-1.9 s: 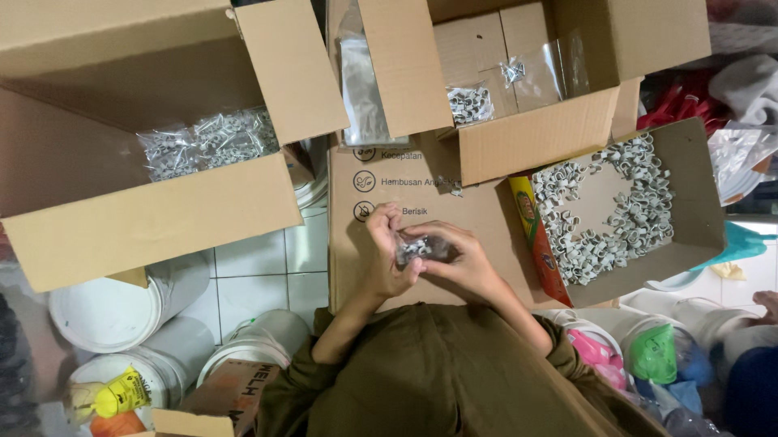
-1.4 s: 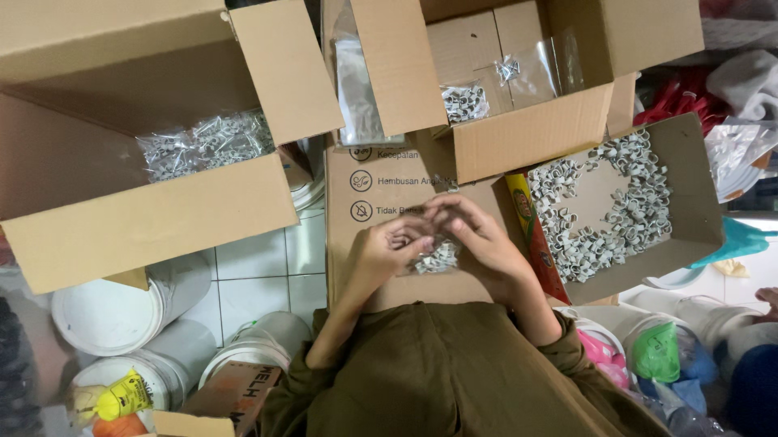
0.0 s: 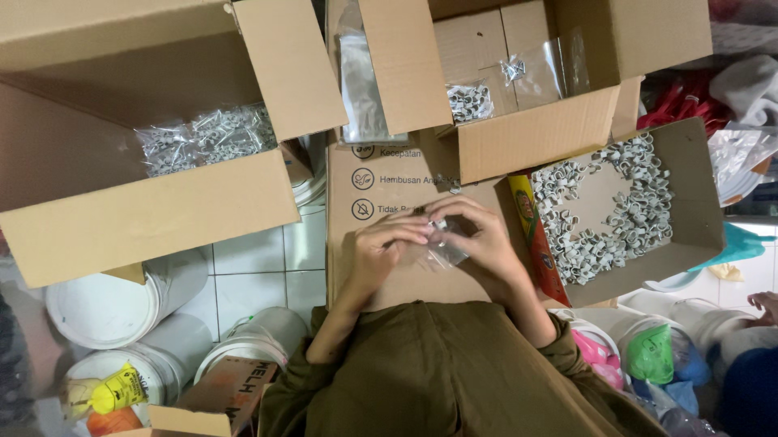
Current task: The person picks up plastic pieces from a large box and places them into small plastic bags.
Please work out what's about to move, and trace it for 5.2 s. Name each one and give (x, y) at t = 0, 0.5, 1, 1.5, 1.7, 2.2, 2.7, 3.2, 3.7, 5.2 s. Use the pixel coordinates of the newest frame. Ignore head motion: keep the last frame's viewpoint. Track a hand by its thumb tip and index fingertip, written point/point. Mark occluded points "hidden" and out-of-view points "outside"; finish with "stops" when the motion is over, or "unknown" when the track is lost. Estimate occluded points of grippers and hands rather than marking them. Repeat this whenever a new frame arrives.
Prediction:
small clear bag filled with grey clips: (438, 245) (411, 230) (413, 238) (423, 235) (422, 243) (411, 228) (449, 13) outside outside (440, 67)
pack of empty zip bags in clear wrapper: (361, 87) (361, 87) (361, 87) (361, 87) (361, 87) (361, 87) (361, 87) (361, 87) (361, 87) (332, 70)
left hand: (402, 231)/(422, 238) (410, 267)/(411, 258) (397, 248)/(384, 253) (411, 257)/(418, 223) (413, 255)/(417, 227) (404, 242)/(398, 221) (443, 10)/outside outside outside (381, 99)/(366, 52)
right hand: (439, 233)/(435, 222) (436, 248)/(430, 238) (433, 233)/(439, 222) (431, 231)/(440, 214) (424, 260)/(424, 229) (426, 234)/(425, 216) (464, 34)/(464, 2) (443, 8)/outside (446, 7)/outside (399, 229)/(390, 217)

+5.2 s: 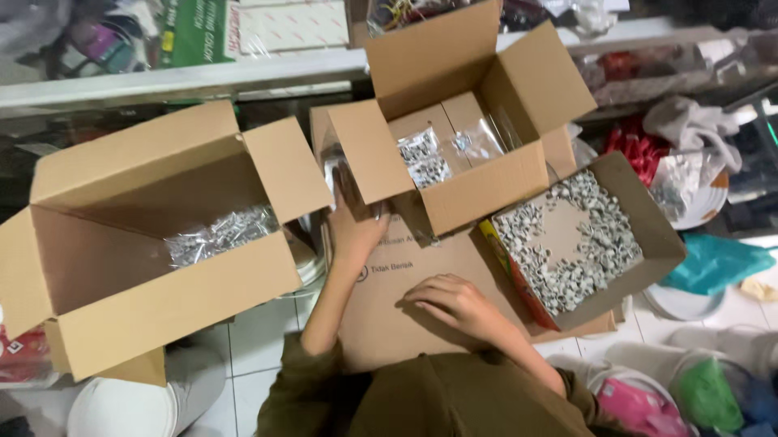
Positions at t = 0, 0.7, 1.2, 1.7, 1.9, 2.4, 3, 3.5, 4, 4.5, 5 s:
pack of empty zip bags in clear wrapper: (344, 188) (384, 333) (401, 348) (418, 368) (412, 365) (405, 368) (392, 347) (396, 347) (421, 361) stops
small clear zip bag: hidden hidden hidden hidden hidden (461, 340) (462, 284) (453, 344) (444, 372) (449, 403) outside
left hand: (387, 199)/(370, 166) (408, 363)/(381, 332) (416, 371)/(390, 321) (416, 401)/(413, 334) (411, 388)/(412, 328) (407, 403)/(390, 341) (416, 366)/(368, 333) (417, 387)/(387, 329) (426, 392)/(396, 370) (437, 417)/(430, 411) outside
right hand: (420, 309)/(410, 299) (446, 296)/(441, 283) (452, 317)/(459, 305) (474, 397)/(455, 351) (446, 395)/(415, 358) (458, 361)/(463, 354) (486, 307)/(494, 303) (470, 334)/(466, 336) (464, 346)/(460, 332) (465, 380)/(455, 368) outside/(485, 429)

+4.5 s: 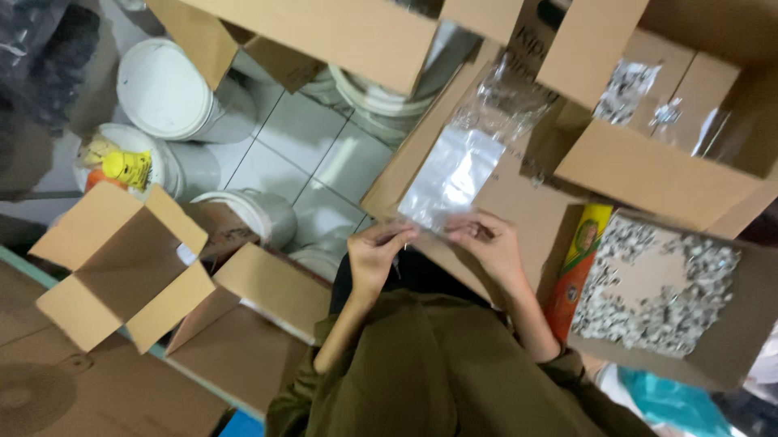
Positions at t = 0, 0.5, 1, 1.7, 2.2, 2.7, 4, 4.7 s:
small clear zip bag: (428, 234) (399, 267) (404, 296) (435, 320) (424, 324) (419, 318) (424, 278) (443, 298)
left hand: (411, 234)/(408, 227) (378, 263)/(386, 261) (365, 284)/(382, 300) (402, 309)/(412, 316) (430, 338)/(408, 332) (413, 319)/(401, 321) (437, 303)/(417, 268) (434, 309)/(430, 285)
right hand: (456, 231)/(456, 218) (418, 269)/(435, 273) (442, 276)/(416, 285) (445, 373)/(431, 344) (434, 351)/(431, 343) (434, 338)/(427, 319) (434, 293)/(435, 283) (436, 283)/(442, 276)

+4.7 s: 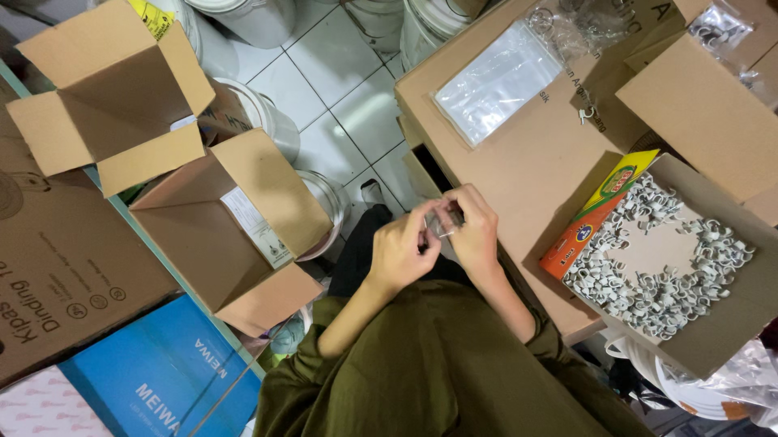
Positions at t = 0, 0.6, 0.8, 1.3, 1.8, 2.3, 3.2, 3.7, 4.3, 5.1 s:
small clear zip bag: (441, 222) (439, 232) (435, 230) (434, 232) (437, 232) (457, 245) (456, 238) (461, 241) (460, 240) (445, 228)
handful of grey plastic clips: hidden hidden hidden hidden hidden (595, 264) (616, 241) (634, 200) (578, 147) (565, 131)
left hand: (428, 232)/(434, 200) (436, 244)/(438, 205) (435, 239)/(430, 200) (435, 244)/(427, 199) (435, 248)/(431, 205) (456, 253)/(454, 213) (457, 253)/(454, 209) (460, 254)/(457, 212) (461, 252)/(457, 210) (445, 240)/(437, 200)
right hand: (439, 208)/(448, 199) (438, 213)/(447, 210) (441, 214)/(456, 206) (430, 256)/(430, 233) (466, 264)/(463, 244) (556, 283)/(599, 226) (590, 236)/(610, 228) (650, 188)/(664, 189) (597, 138)/(604, 134) (547, 164)/(567, 141)

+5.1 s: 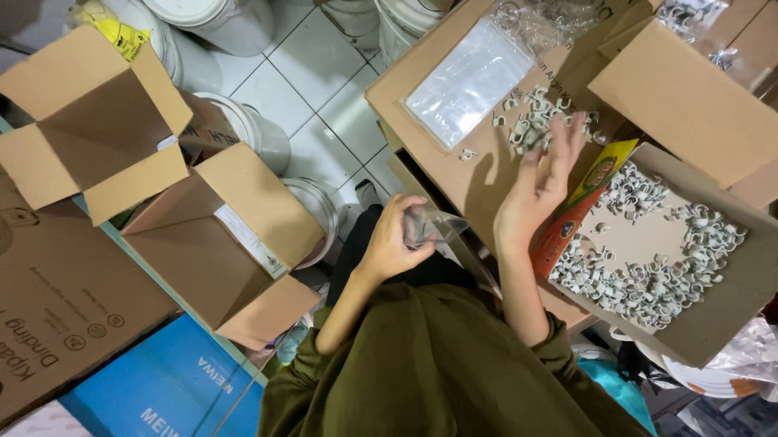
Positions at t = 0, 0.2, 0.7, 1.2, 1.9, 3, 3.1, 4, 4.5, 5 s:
small clear zip bag: (432, 227) (430, 227) (424, 225) (419, 225) (420, 226) (418, 228) (417, 226) (416, 227) (405, 202) (393, 158)
left hand: (433, 239)/(422, 200) (433, 237)/(420, 200) (428, 236)/(414, 198) (423, 235)/(408, 198) (421, 237)/(408, 199) (419, 242)/(405, 200) (418, 240)/(404, 201) (420, 241)/(402, 199) (412, 213)/(393, 167) (410, 170)/(392, 118)
right hand: (527, 156)/(545, 131) (476, 171)/(464, 158) (480, 156)/(476, 136) (492, 157)/(494, 140) (519, 140)/(595, 119) (501, 166)/(510, 150) (499, 166)/(511, 147) (501, 169)/(505, 160) (545, 156)/(533, 148) (525, 116)/(526, 112)

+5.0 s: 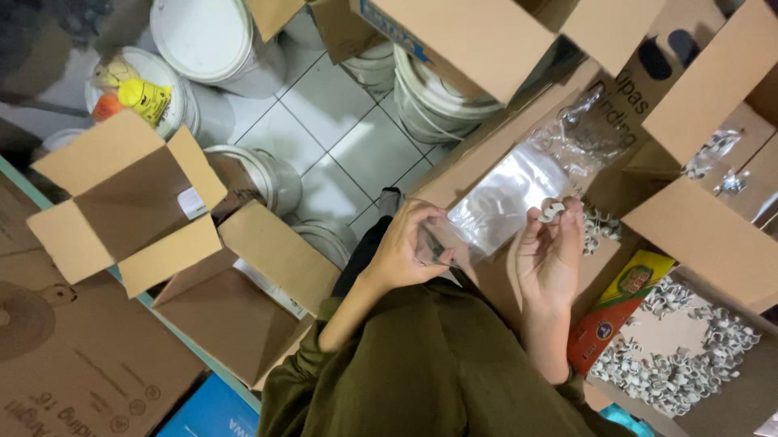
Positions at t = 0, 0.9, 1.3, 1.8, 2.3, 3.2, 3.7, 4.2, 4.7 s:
small clear zip bag: (438, 245) (451, 227) (457, 231) (482, 236) (491, 224) (469, 216) (471, 218) stops
left hand: (452, 254)/(438, 210) (451, 246)/(453, 192) (457, 242)/(456, 194) (479, 248)/(490, 201) (488, 237)/(503, 185) (461, 234)/(490, 186) (467, 234)/(490, 183) stops
right hand: (570, 214)/(569, 207) (478, 236)/(476, 218) (534, 229)/(552, 214) (538, 232)/(545, 224) (524, 225)/(538, 215) (493, 235)/(508, 227) (507, 250)/(522, 230) (513, 241)/(518, 225) (537, 227)/(546, 218)

